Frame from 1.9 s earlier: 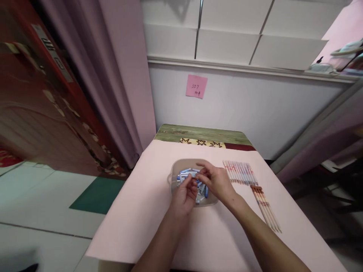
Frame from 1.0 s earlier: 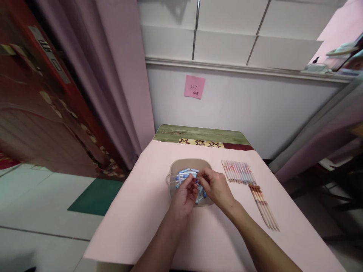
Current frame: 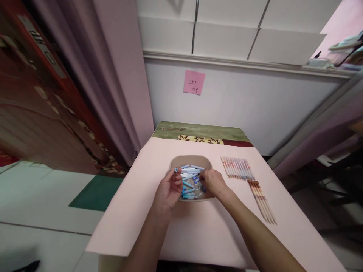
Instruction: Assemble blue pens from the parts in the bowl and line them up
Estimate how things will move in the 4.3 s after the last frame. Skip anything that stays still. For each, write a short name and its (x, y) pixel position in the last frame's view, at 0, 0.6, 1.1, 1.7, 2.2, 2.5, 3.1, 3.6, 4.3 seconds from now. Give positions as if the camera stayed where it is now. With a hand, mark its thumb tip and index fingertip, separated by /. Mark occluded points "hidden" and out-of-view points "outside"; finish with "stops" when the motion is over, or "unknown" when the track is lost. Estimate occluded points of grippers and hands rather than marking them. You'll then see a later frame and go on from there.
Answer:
blue pen with blue grip section: (175, 172) (179, 171) (180, 170) (183, 174) (189, 175) (191, 177) (180, 173) (170, 172) (168, 174)
left hand: (175, 170)/(176, 170) (180, 168)/(180, 168) (180, 169)/(180, 170) (188, 172)/(190, 172) (190, 171)/(195, 176) (194, 171)/(196, 179) (180, 170)/(182, 175) (170, 170)/(171, 171) (168, 173)/(170, 174)
right hand: (204, 179)/(202, 181) (205, 179)/(202, 180) (201, 181)/(200, 183) (201, 172)/(199, 176) (203, 177)/(201, 171) (201, 179)/(199, 179) (210, 172)/(207, 169) (199, 177)/(199, 177) (192, 184)/(192, 183)

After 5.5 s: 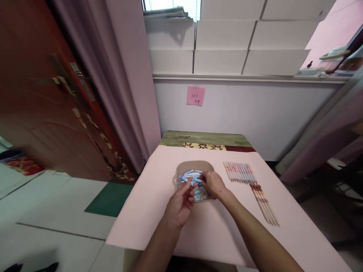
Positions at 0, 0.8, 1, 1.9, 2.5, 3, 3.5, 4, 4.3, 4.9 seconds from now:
beige plastic bowl of pen parts: (196, 181) (196, 181) (196, 181) (196, 181) (196, 181) (196, 181) (197, 189) stops
blue pen with blue grip section: (189, 182) (181, 172) (181, 172) (183, 169) (185, 171) (178, 168) (178, 169) (184, 171) (180, 168) (177, 168)
left hand: (191, 182)/(192, 180) (183, 174)/(185, 172) (183, 173)/(185, 171) (187, 171)/(188, 169) (190, 174)/(191, 172) (183, 170)/(183, 168) (181, 172)/(181, 169) (187, 172)/(188, 170) (183, 169)/(183, 169) (179, 168)/(180, 167)
right hand: (204, 182)/(201, 180) (205, 180)/(203, 177) (208, 175)/(206, 173) (209, 176)/(205, 175) (208, 177)/(204, 176) (216, 176)/(219, 170) (217, 189)/(213, 184) (204, 174)/(199, 170) (209, 170)/(205, 169) (196, 184)/(195, 188)

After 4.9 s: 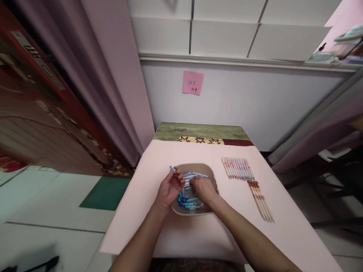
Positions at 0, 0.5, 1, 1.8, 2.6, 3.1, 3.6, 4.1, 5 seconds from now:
blue pen with blue grip section: (174, 170) (174, 170) (179, 176) (169, 174) (170, 175) (168, 174) (171, 177) (172, 171) (181, 172)
pale blue pen barrel: hidden hidden hidden hidden hidden (188, 178) (197, 172) (209, 164) (225, 177)
left hand: (175, 170)/(176, 169) (176, 169)/(178, 169) (186, 180)/(187, 178) (177, 176)/(179, 175) (178, 176)/(180, 173) (174, 175)/(178, 174) (178, 177)/(180, 176) (178, 172)/(182, 168) (188, 173)/(190, 171)
right hand: (193, 184)/(192, 187) (194, 185)/(194, 186) (195, 186)/(194, 186) (195, 188)/(194, 185) (201, 178)/(201, 178) (187, 182)/(191, 183) unknown

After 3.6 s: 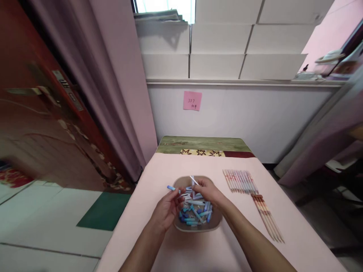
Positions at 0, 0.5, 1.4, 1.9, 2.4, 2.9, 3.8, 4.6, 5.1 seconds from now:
blue pen with blue grip section: (173, 189) (174, 183) (183, 184) (185, 186) (186, 189) (186, 194) (183, 189) (184, 190) (188, 188)
pale blue pen barrel: (199, 184) (209, 175) (225, 189) (223, 195) (212, 194) (206, 198) (204, 197) (202, 195) (200, 195)
left hand: (179, 190)/(182, 188) (180, 184)/(183, 180) (190, 185)/(192, 182) (191, 187)/(192, 185) (192, 191)/(193, 188) (195, 191)/(197, 191) (189, 189)/(191, 189) (191, 190)/(191, 189) (193, 190)/(194, 187)

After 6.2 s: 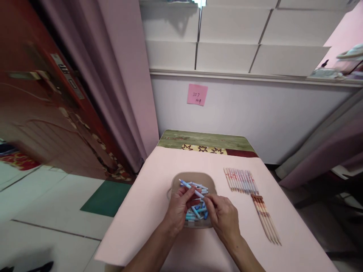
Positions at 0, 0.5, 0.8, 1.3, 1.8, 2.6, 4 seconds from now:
blue pen with blue grip section: (189, 187) (190, 188) (190, 187) (190, 188) (188, 188) (197, 189) (212, 193)
pale blue pen barrel: (200, 195) (200, 197) (203, 200) (201, 198) (202, 199) (210, 200) (217, 209)
left hand: (196, 188)/(197, 188) (196, 189)/(197, 190) (196, 188)/(196, 187) (197, 191)/(198, 191) (194, 189)/(195, 190) (186, 179)/(189, 179) (187, 201)/(191, 204)
right hand: (206, 200)/(206, 200) (203, 201)/(203, 208) (203, 202)/(203, 202) (204, 203)/(201, 198) (202, 204)/(202, 195) (208, 199)/(206, 194) (217, 198)/(211, 200)

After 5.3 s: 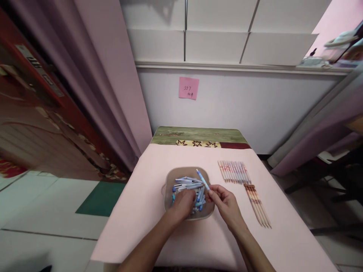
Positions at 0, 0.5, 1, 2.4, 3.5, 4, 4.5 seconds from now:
beige plastic bowl of pen parts: (189, 193) (189, 193) (189, 193) (189, 193) (189, 193) (191, 205) (192, 204)
blue pen with blue grip section: (205, 182) (195, 187) (197, 190) (258, 205) (254, 224) stops
pale blue pen barrel: (211, 192) (211, 194) (212, 195) (253, 206) hidden (255, 220) (255, 220)
left hand: (196, 201)/(195, 203) (183, 178)/(184, 176) (188, 181)/(188, 178) (156, 219)/(152, 210) (158, 215)/(155, 207) (172, 217)/(172, 206) (160, 212)/(160, 202)
right hand: (210, 191)/(206, 191) (209, 193)/(206, 190) (209, 194)/(206, 191) (253, 206)/(255, 210) (233, 200)/(234, 201) (218, 211)/(215, 210) (205, 195)/(204, 195)

